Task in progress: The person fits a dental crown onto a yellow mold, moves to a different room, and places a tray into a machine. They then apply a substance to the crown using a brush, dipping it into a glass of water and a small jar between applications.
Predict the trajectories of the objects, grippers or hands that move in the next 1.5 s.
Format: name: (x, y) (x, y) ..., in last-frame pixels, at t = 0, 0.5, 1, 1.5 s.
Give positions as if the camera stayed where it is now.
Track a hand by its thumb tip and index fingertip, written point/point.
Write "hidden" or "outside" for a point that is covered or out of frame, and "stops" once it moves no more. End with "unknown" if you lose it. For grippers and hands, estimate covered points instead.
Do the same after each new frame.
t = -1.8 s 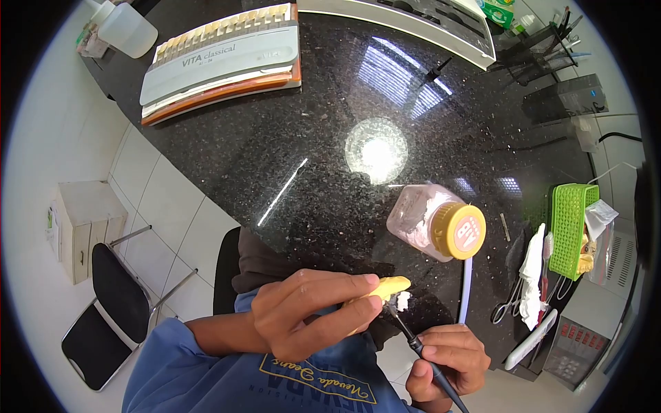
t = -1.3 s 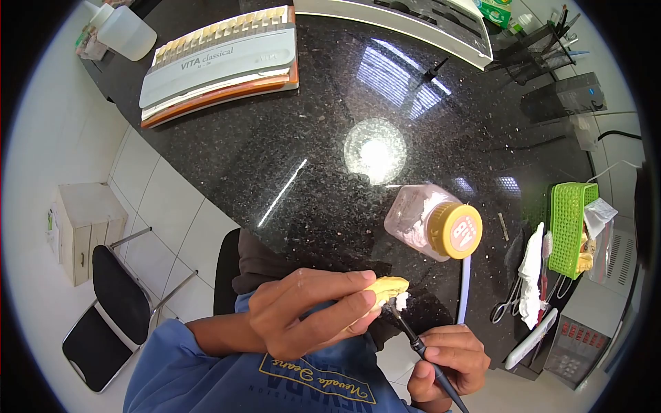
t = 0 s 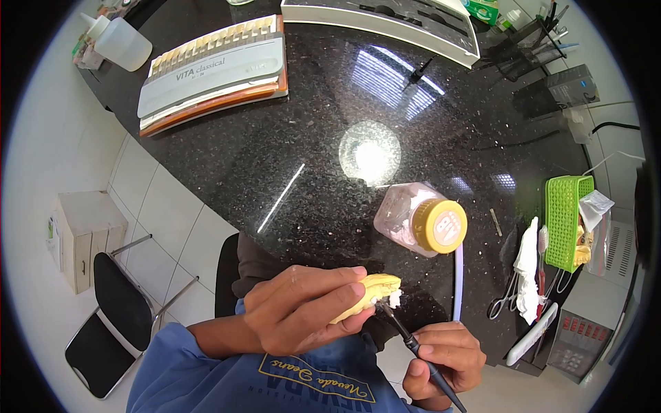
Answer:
yellow dental mold: (369, 292) (361, 303) (446, 351) (444, 355)
black-handled brush: (419, 353) (521, 375) (540, 294) (496, 392)
crumpled white tissue: (527, 272) (527, 272) (536, 263) (499, 332)
left hand: (368, 310)/(361, 286) (359, 313)/(359, 301) (427, 349)/(453, 368) (431, 355)/(456, 366)
right hand: (403, 353)/(425, 346) (502, 367)/(508, 344) (537, 269)/(549, 265) (472, 357)/(495, 354)

